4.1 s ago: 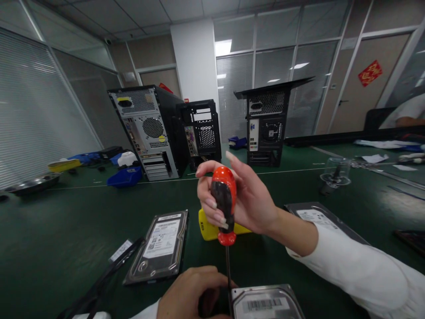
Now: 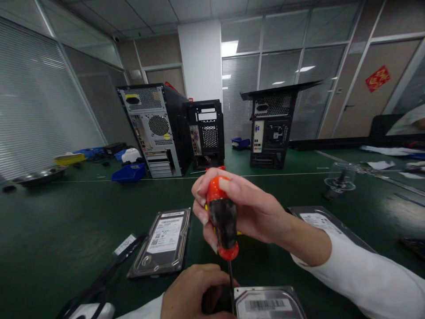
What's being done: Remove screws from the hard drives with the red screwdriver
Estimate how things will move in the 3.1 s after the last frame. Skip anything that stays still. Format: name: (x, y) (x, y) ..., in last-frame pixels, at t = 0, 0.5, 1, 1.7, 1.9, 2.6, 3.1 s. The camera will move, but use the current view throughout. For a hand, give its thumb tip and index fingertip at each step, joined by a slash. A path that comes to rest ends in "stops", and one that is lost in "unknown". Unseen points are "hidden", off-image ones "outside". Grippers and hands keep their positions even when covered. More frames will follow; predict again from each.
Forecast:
red and black screwdriver: (224, 227) (227, 221) (227, 221) (228, 223) (235, 220) stops
right hand: (226, 185)/(206, 194) (230, 168)/(210, 194) (233, 165)/(205, 196) (230, 171)/(215, 198) (229, 180)/(222, 189) (231, 187)/(221, 193) (219, 221)/(215, 200)

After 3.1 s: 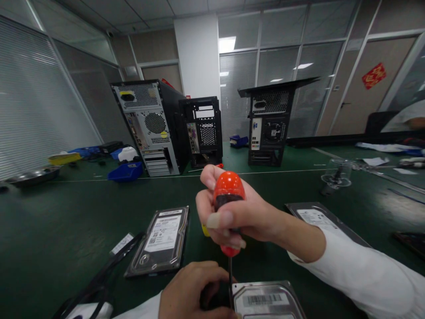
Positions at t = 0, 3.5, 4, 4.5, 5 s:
red and black screwdriver: (230, 217) (312, 302) (292, 215) (328, 208) (343, 207)
silver hard drive with white label: (267, 304) hidden hidden (229, 286) (222, 247)
yellow plastic bin: (206, 229) (206, 229) (226, 210) (257, 206) (267, 199)
right hand: (213, 219)/(210, 198) (281, 277)/(263, 222) (253, 206)/(250, 195) (279, 198)/(279, 189) (288, 196)/(289, 187)

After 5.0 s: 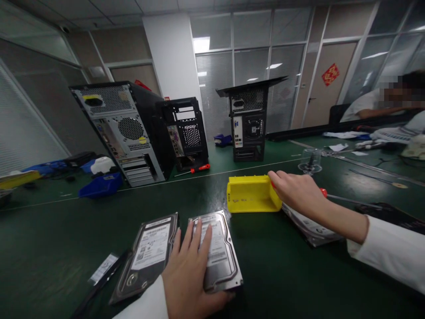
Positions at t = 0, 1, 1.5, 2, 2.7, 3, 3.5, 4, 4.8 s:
red and black screwdriver: (317, 191) (247, 262) (229, 242) (222, 234) (221, 230) stops
silver hard drive with white label: (214, 249) (206, 236) (204, 234) (201, 227) (200, 222) stops
dark grey hard drive with white label: (148, 253) (159, 251) (170, 226) stops
left hand: (232, 294)/(212, 227) (163, 304)/(159, 233) (163, 254)/(174, 220) unknown
right hand: (272, 188)/(272, 179) (238, 305)/(223, 225) (217, 274)/(216, 209) (212, 245)/(208, 216) (213, 235)/(209, 215) (211, 236)/(207, 213) unknown

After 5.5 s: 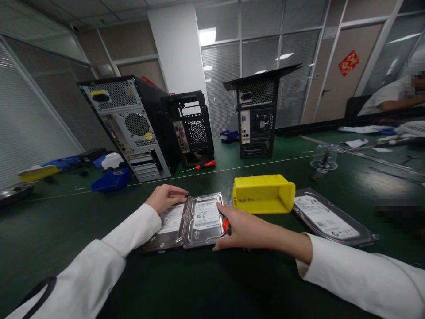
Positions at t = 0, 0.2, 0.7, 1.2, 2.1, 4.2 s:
red and black screwdriver: (227, 227) (227, 228) (228, 227) (228, 227) (220, 298) (309, 265)
dark grey hard drive with white label: (168, 224) (168, 225) (173, 224) (170, 225) (157, 266) outside
left hand: (187, 196)/(188, 194) (187, 196)/(188, 194) (192, 197)/(193, 194) (192, 195)/(191, 195) (187, 215)/(185, 216) (204, 264)/(198, 266)
right hand: (218, 235)/(215, 209) (219, 234)/(216, 211) (218, 233)/(215, 208) (218, 239)/(216, 203) outside/(150, 312) (277, 298)/(262, 270)

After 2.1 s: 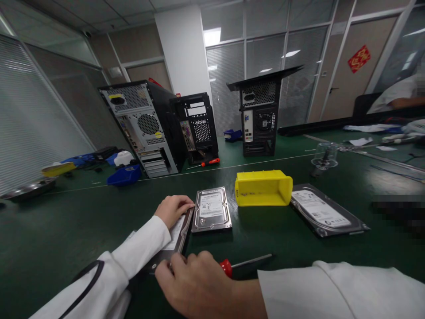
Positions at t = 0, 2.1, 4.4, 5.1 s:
red and black screwdriver: (222, 269) (298, 242) hidden (295, 190)
dark grey hard drive with white label: (173, 237) (243, 308) (248, 288) (255, 277)
left hand: (194, 205)/(192, 206) (209, 239)/(204, 243) (262, 269)/(265, 270) (263, 273)/(268, 272)
right hand: (168, 287)/(166, 274) (270, 267)/(258, 247) unknown

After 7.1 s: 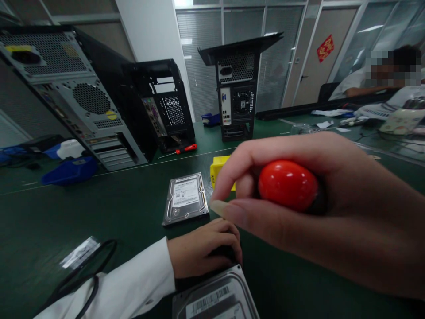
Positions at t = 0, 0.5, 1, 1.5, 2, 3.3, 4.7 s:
red and black screwdriver: hidden (282, 181) (279, 178) (279, 181) (274, 184) (272, 190) (299, 195)
left hand: (245, 261)/(243, 260) (242, 257)/(243, 250) (236, 248)/(237, 239) (235, 248)/(238, 236) (238, 257)/(234, 260) (241, 262)/(240, 269) (238, 269)/(242, 268)

